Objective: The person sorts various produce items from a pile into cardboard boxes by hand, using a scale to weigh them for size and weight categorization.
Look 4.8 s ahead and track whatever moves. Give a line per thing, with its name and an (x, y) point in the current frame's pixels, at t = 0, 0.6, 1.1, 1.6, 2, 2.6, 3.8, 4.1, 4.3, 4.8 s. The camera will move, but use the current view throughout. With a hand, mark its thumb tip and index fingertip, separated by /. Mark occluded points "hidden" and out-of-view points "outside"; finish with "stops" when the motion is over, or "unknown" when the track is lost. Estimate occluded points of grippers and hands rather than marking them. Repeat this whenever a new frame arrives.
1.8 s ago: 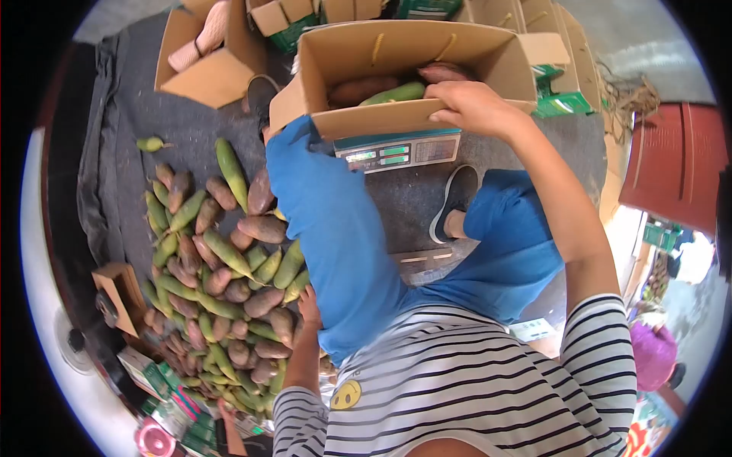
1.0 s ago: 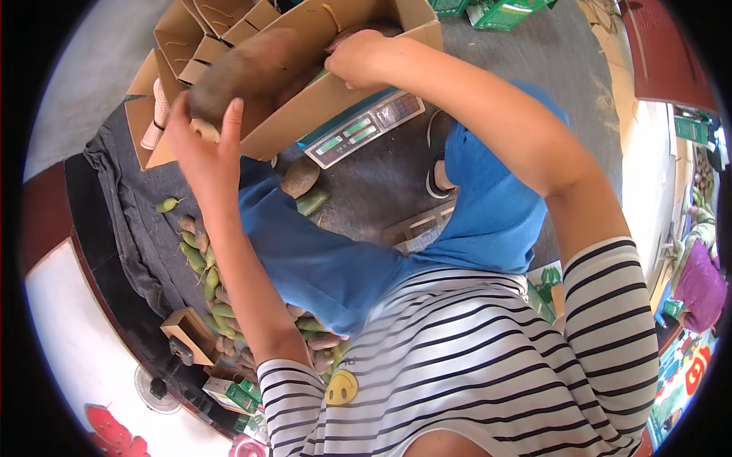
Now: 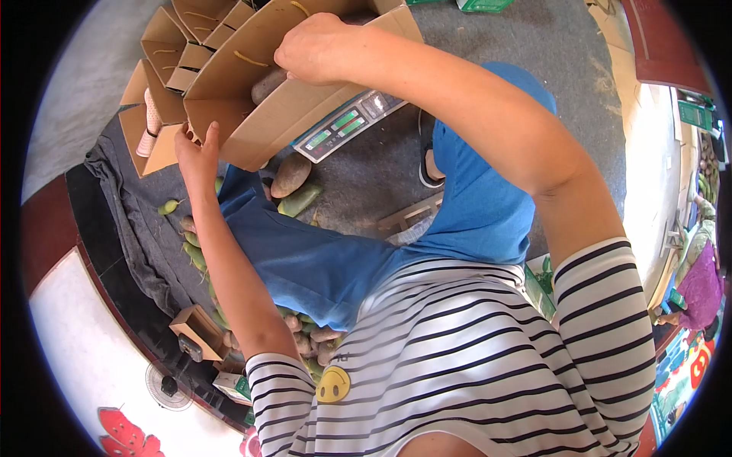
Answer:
green-printed cardboard box: (292, 82) (293, 87) (289, 84) (309, 73) (307, 71) (306, 66) (597, 262) (566, 248) stops
green-printed cardboard box: (485, 5) (485, 5) (485, 5) (485, 5) (485, 5) (485, 5) (485, 5) (485, 5) (485, 5) outside
left hand: (213, 123)/(189, 124) (209, 120)/(182, 127) (214, 124)/(196, 132) (198, 124)/(178, 132) (202, 124)/(188, 137) (210, 121)/(208, 127) (565, 193)/(563, 173) (343, 74)/(347, 38) (219, 114)/(223, 96) (242, 130)/(243, 121)
right hand: (294, 76)/(304, 65) (295, 63)/(304, 59) (265, 38)/(263, 34) (370, 6)/outside (414, 13)/(415, 4) (403, 3)/(407, 2) (644, 242)/(644, 241) (643, 171)/(643, 165) (585, 74)/(584, 61) outside

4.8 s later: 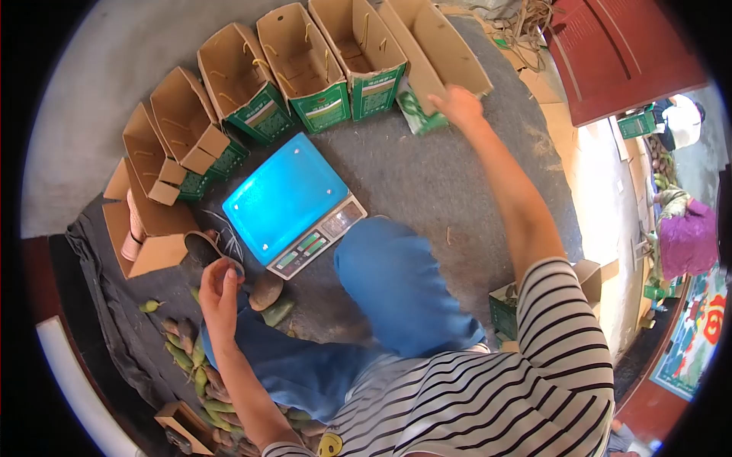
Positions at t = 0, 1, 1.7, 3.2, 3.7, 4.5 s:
green-printed cardboard box: (432, 63) (334, 159) (230, 218) (226, 214) (234, 216) (230, 228)
large brownish purple radish: (267, 291) (267, 291) (267, 291) (255, 360) (220, 199) (234, 257)
left hand: (229, 271)/(227, 260) (175, 300)/(174, 285) (259, 353)/(250, 351) (246, 363)/(244, 358) (232, 228)/(209, 198) (261, 337)/(261, 337)
right hand: (432, 98)/(448, 96) (412, 203)/(407, 183) (276, 225)/(268, 219) (273, 226)/(265, 219) (280, 224)/(269, 220) (276, 233)/(266, 229)

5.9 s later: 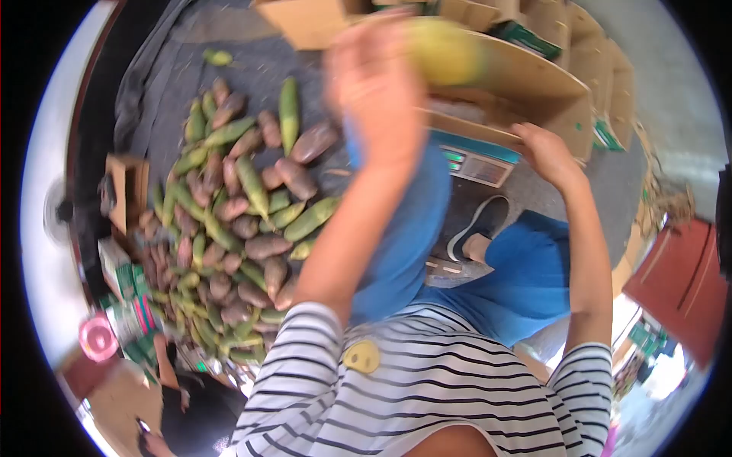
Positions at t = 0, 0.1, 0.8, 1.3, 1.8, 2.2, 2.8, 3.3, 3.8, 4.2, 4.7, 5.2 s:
green-printed cardboard box: (503, 91) (494, 93) (475, 88) (477, 82) (493, 90) (485, 91) (481, 95) (483, 87) (497, 94) (495, 95) (489, 97) (483, 94)
yellowish green radish: (446, 53) (508, 75) (454, 88) (454, 88) (454, 88) (454, 88) (454, 88) (454, 88) (454, 88) hidden hidden hidden
green radish: (253, 186) (253, 186) (253, 184) (255, 182) (373, 74) (500, 109) stops
green radish: (302, 250) (302, 250) (302, 250) (302, 250) (302, 250) (302, 250) (319, 247) (331, 236) (269, 129) (462, 90) stops
left hand: (389, 50)/(382, 37) (459, 39)/(453, 34) (272, 228)/(263, 229) (271, 197)/(279, 203) (328, 144)/(328, 138) (341, 168)/(329, 158) (322, 256)/(319, 241) (329, 245)/(323, 229) (308, 145)/(249, 124) (363, 148)/(353, 119) (307, 301)/(304, 306) (312, 280)/(334, 288)

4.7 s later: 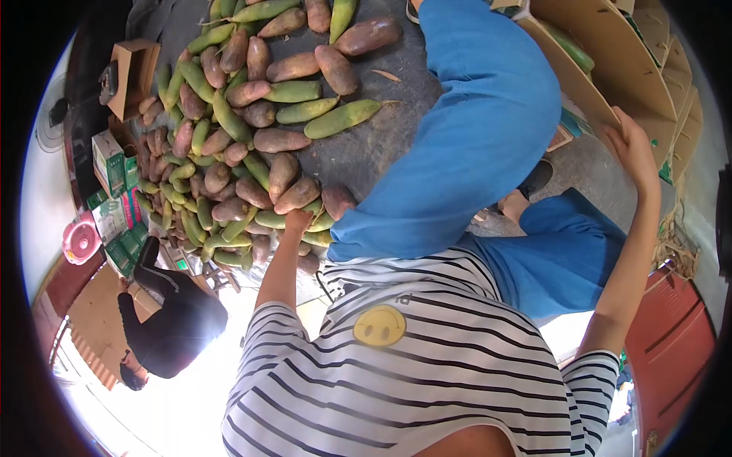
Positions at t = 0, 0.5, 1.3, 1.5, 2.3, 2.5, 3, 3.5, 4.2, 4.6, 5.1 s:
green-printed cardboard box: (600, 69) (573, 48) (585, 35) (586, 33) (692, 133) (695, 142) (675, 103) (627, 52) (688, 143) (688, 159) (693, 187)
reddish purple radish: (339, 201) (343, 200) (363, 147) (365, 147) outside (625, 62) (594, 103) stops
green radish with long root: (343, 118) (343, 118) (343, 118) (343, 118) (343, 118) (343, 118) (343, 118) (342, 120) outside (616, 85) (616, 85)
left hand: (313, 210)/(307, 215) (327, 188)/(347, 202) (357, 168)/(340, 139) (362, 170)/(346, 142) (577, 44)/outside (657, 115)/(674, 61) (379, 79)/(372, 59) (357, 122)/(355, 104) outside (653, 63)/(642, 24) (612, 83)/(608, 51)
right hand: (610, 127)/(611, 109) (608, 125)/(609, 107) (609, 126)/(608, 110) (608, 127)/(608, 111) (615, 136)/(614, 128) (618, 136)/(615, 130) (611, 138)/(612, 129) (610, 134)/(611, 124) (612, 137)/(612, 132) (614, 142)/(608, 133) (638, 134)/(637, 135)

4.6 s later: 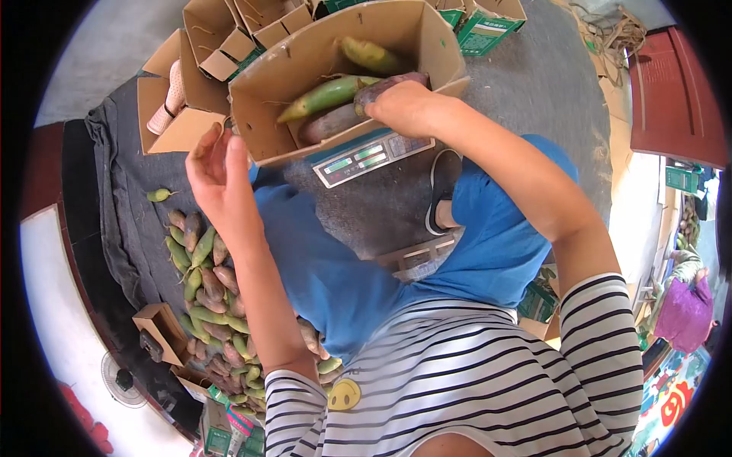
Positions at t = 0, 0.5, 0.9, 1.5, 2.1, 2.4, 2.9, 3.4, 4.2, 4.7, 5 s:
green-printed cardboard box: (345, 82) (345, 94) (342, 97) (338, 88) (342, 89) (351, 89) (549, 187) (583, 252) stops
green-printed cardboard box: (492, 23) (492, 23) (492, 23) (492, 23) (492, 23) (492, 23) (492, 23) (492, 23) outside (535, 113) (533, 149)
left hand: (239, 135)/(218, 124) (308, 123)/(285, 110) (340, 138)/(323, 121) (340, 139)/(332, 129) (341, 138)/(337, 129) (360, 136)/(358, 127) (592, 192)/(593, 188) (448, 138)/(455, 119) (363, 162)/(353, 145) stops
right hand: (392, 117)/(387, 116) (366, 105)/(384, 92) (369, 110)/(380, 99) (359, 25)/(347, 15) (341, 39)/(339, 38) (375, 41)/(373, 38) (589, 223)/(590, 224) (599, 279)/(596, 284) (487, 31)/(486, 27) (565, 178)/(575, 185) (517, 186)/(523, 182)

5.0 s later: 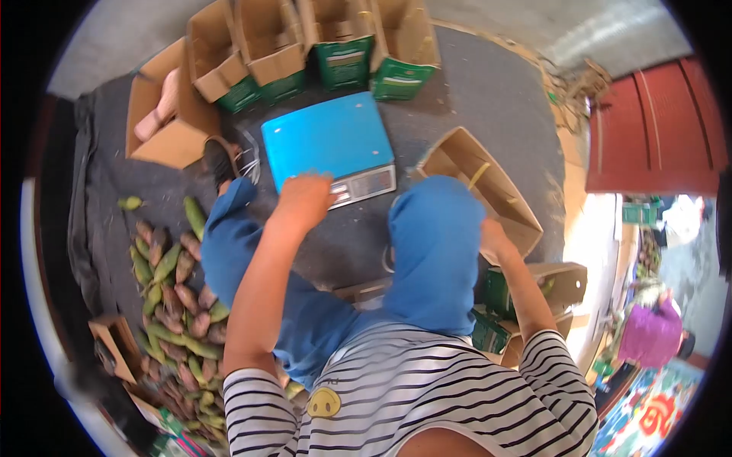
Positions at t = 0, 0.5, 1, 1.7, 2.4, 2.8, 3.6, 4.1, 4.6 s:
green-printed cardboard box: (483, 192) (430, 121) (300, 127) (307, 131) (308, 125) (315, 121) (301, 128) (294, 141) (298, 139)
brownish purple radish: hidden hidden (261, 375) (261, 375) (264, 364) (177, 297) hidden hidden hidden
brownish purple radish: hidden (259, 363) (259, 363) (259, 363) (259, 363) (259, 363) (259, 363) (260, 362) (273, 358)
left hand: (333, 197)/(324, 184) (324, 200)/(325, 193) (318, 208)/(320, 195) (279, 373)/(269, 372) (291, 360)/(274, 354) (212, 290)/(185, 283) (228, 206)/(206, 192) (271, 373)/(257, 375) (280, 362)/(254, 357)
right hand: (468, 226)/(474, 223) (470, 170)/(468, 157) (339, 149)/(332, 135) (341, 147)/(337, 135) (343, 147)/(337, 133) (345, 147)/(342, 134) (336, 164)/(330, 155) stops

